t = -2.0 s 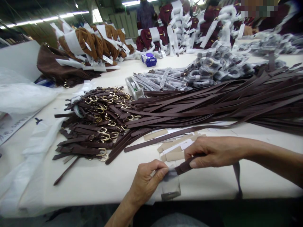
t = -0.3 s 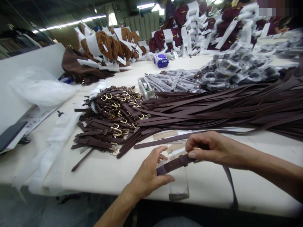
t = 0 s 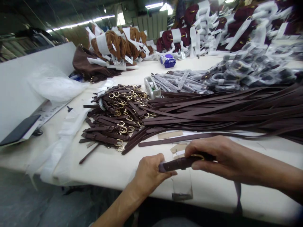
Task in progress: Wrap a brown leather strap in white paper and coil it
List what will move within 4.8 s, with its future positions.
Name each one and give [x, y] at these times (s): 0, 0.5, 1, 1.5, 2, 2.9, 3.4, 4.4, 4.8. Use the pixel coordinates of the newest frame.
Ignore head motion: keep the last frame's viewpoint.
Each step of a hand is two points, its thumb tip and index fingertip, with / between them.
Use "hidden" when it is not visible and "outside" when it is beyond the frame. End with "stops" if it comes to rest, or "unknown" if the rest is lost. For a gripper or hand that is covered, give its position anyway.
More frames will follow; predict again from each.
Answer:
brown leather strap: [180, 163] [169, 162] [156, 163] [171, 172] [157, 167] [161, 152] [229, 168] [155, 143] [142, 140]
white paper sleeve: [162, 168] [146, 170] [129, 181] [133, 184] [128, 188] hidden hidden [107, 214] [122, 211]
left hand: [177, 174]/[162, 171] [146, 162]/[148, 162] [122, 179]/[129, 174] [134, 187]/[135, 171] [152, 194]/[141, 187] unknown
right hand: [192, 166]/[189, 163] [180, 159]/[183, 158] [152, 178]/[152, 176] [147, 200]/[151, 206] [162, 186]/[163, 185] [168, 170]/[165, 156] [180, 164]/[175, 148] [175, 140]/[178, 139] [153, 136]/[147, 131]

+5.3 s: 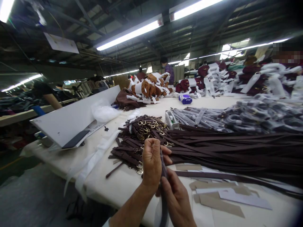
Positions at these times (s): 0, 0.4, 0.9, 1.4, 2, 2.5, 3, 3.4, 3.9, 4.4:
brown leather strap: [164, 183] [171, 166] [169, 168] [169, 177] [167, 191] [178, 179] [178, 183] [176, 194] [173, 191] [170, 180]
white paper sleeve: [163, 202] [172, 204] [172, 208] [174, 204] [167, 198] [175, 213] [181, 221] outside outside [181, 222]
left hand: [158, 141]/[159, 145] [167, 153]/[163, 143] [161, 152]/[160, 153] [160, 149]/[159, 150] [165, 162]/[167, 161] [174, 166]/[176, 162] [173, 176]/[172, 173] [171, 186]/[166, 188] [162, 189]/[161, 176] [165, 178]/[162, 176]
right hand: [165, 175]/[162, 168] [170, 169]/[169, 174] [165, 173]/[167, 175] [170, 174]/[165, 175] [172, 162]/[168, 165] [176, 169]/[171, 183] [176, 172]/[172, 188] [172, 177]/[170, 193] [174, 188]/[172, 195] [172, 180]/[169, 189]

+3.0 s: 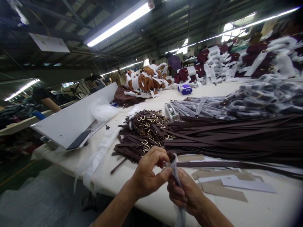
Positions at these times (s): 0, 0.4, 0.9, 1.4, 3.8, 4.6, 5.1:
brown leather strap: [176, 177] [175, 186] [173, 183] [169, 174] [110, 200] [144, 175] [79, 186]
white paper sleeve: [180, 213] [183, 220] [187, 221] [181, 214] [112, 185] [144, 175] [79, 186]
left hand: [171, 169]/[169, 167] [169, 180]/[163, 182] [160, 183]/[158, 171] [164, 172]/[160, 170] [90, 103]/[114, 131] [131, 180]/[127, 177] [35, 194]/outside
right hand: [174, 166]/[172, 181] [171, 171]/[170, 185] [174, 181]/[173, 187] [171, 173]/[169, 181] [125, 182]/[112, 213] [183, 162]/[166, 146] [115, 196]/[107, 214]

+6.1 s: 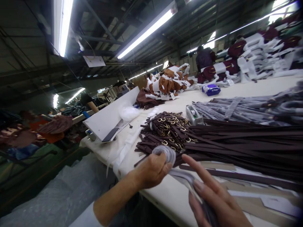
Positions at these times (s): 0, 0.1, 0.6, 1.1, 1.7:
brown leather strap: [167, 155] [169, 167] [147, 152] [157, 144] [174, 145]
white paper sleeve: [167, 155] [169, 167] [147, 152] [157, 144] [174, 145]
left hand: [171, 166]/[168, 166] [176, 181]/[171, 177] [134, 142]/[145, 155] [143, 132]/[150, 133] [180, 147]/[181, 146]
right hand: [190, 178]/[182, 163] [192, 161]/[182, 152] [166, 157]/[160, 162] [183, 183]/[181, 197] [187, 202]/[190, 220]

